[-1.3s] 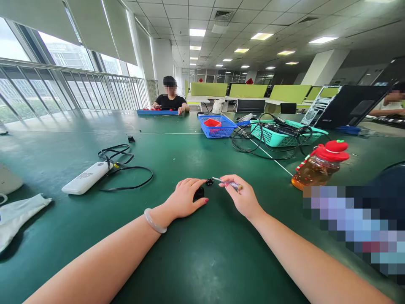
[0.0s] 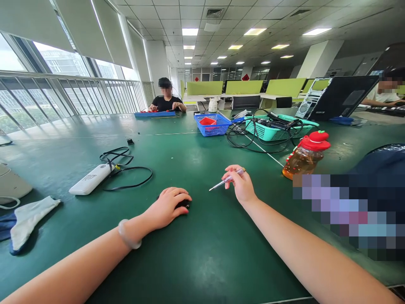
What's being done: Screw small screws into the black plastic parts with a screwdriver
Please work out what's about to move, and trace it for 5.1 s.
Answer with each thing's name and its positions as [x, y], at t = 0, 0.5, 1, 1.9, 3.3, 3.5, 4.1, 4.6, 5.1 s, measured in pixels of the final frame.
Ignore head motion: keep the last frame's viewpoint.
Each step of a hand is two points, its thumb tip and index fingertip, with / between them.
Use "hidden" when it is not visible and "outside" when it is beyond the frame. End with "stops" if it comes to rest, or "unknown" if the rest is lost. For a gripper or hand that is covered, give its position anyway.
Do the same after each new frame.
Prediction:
small silver screwdriver: [227, 179] [226, 182] [225, 182] [225, 181] [225, 182] [225, 182] [223, 183] [218, 190] [207, 203]
bunch of black plastic parts: [184, 203] [117, 216] [105, 216] [93, 224] [116, 214] [116, 214] [149, 207] [196, 185] [195, 186]
left hand: [187, 208]/[191, 201] [120, 216]/[126, 207] [98, 210]/[105, 205] [96, 221]/[97, 213] [117, 216]/[120, 204] [117, 216]/[121, 204] [149, 208]/[153, 200] [196, 187]/[200, 176] [195, 189]/[199, 179]
right hand: [229, 169]/[228, 170] [226, 170]/[225, 172] [226, 171]/[225, 173] [225, 171]/[224, 173] [224, 171]/[224, 173] [224, 172]/[223, 174] [220, 177]/[218, 178] [214, 191]/[210, 192] [206, 204]/[198, 206]

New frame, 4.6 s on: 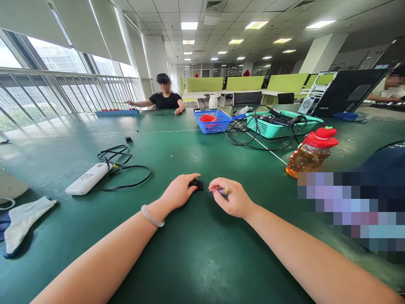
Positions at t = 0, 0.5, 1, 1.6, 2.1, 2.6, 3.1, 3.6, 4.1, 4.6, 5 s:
small silver screwdriver: [220, 190] [208, 204] [204, 211] [205, 211] [205, 211] [205, 212] [204, 211] [206, 205] stops
right hand: [215, 191]/[210, 192] [207, 205]/[198, 207] [205, 220]/[202, 219] [205, 218]/[202, 219] [204, 218]/[202, 218] [205, 218]/[202, 219] [205, 218]/[202, 219] [202, 204]/[196, 201] [200, 210]/[202, 210] [198, 207]/[204, 209] [198, 206]/[204, 208]

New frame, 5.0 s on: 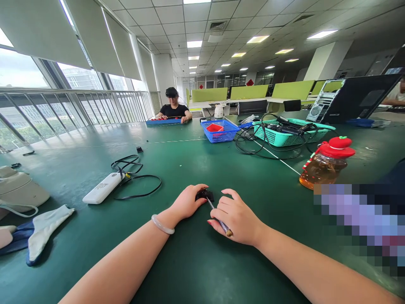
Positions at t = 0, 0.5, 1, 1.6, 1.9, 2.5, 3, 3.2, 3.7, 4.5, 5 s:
small silver screwdriver: [219, 218] [220, 212] [220, 220] [218, 212] [220, 214] [223, 206] [234, 195] [231, 198] [224, 215] [226, 220] [226, 202]
left hand: [204, 199]/[208, 187] [204, 199]/[208, 186] [204, 199]/[208, 187] [204, 199]/[207, 187] [204, 199]/[208, 188] [205, 199]/[209, 186] [209, 204]/[213, 194] [210, 208]/[214, 197] [210, 209]/[214, 197] [210, 211]/[214, 196] [212, 213]/[215, 198]
right hand: [211, 217]/[216, 220] [213, 211]/[216, 214] [213, 218]/[216, 221] [213, 213]/[214, 214] [214, 213]/[216, 217] [216, 203]/[218, 207] [227, 188]/[230, 202] [223, 190]/[228, 204] [216, 208]/[224, 219] [217, 216]/[222, 226] [218, 196]/[222, 211]

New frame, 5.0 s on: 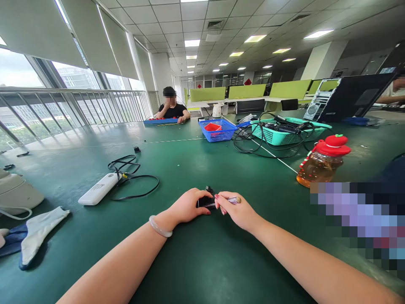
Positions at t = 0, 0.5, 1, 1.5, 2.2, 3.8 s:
small silver screwdriver: [223, 202] [225, 200] [232, 188] [228, 191] [235, 182] [239, 180]
bunch of black plastic parts: [206, 202] [205, 201] [207, 201] [206, 201] [209, 205] [103, 225]
left hand: [210, 212]/[213, 198] [210, 209]/[214, 198] [197, 192]/[203, 188] [211, 206]/[210, 196] [215, 214]/[217, 204] [93, 219]/[103, 208]
right hand: [215, 196]/[220, 211] [217, 193]/[221, 208] [226, 186]/[225, 192] [222, 189]/[220, 195] [232, 177]/[230, 183] [237, 173]/[233, 179]

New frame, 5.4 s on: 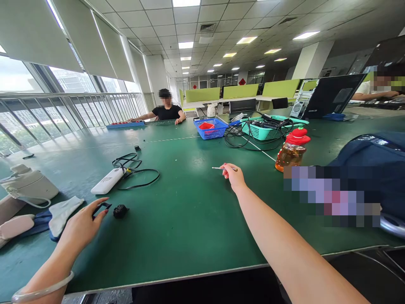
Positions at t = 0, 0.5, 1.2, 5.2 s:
small silver screwdriver: [225, 169] [225, 169] [225, 168] [211, 189]
bunch of black plastic parts: hidden [119, 207] [143, 204] [199, 183]

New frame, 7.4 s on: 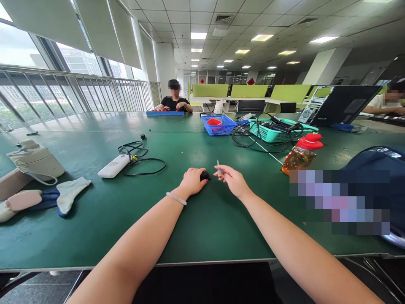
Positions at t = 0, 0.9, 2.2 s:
small silver screwdriver: [219, 171] [217, 180] [223, 177]
right hand: [222, 174]/[214, 171] [216, 180]/[213, 182] [218, 173]/[216, 178]

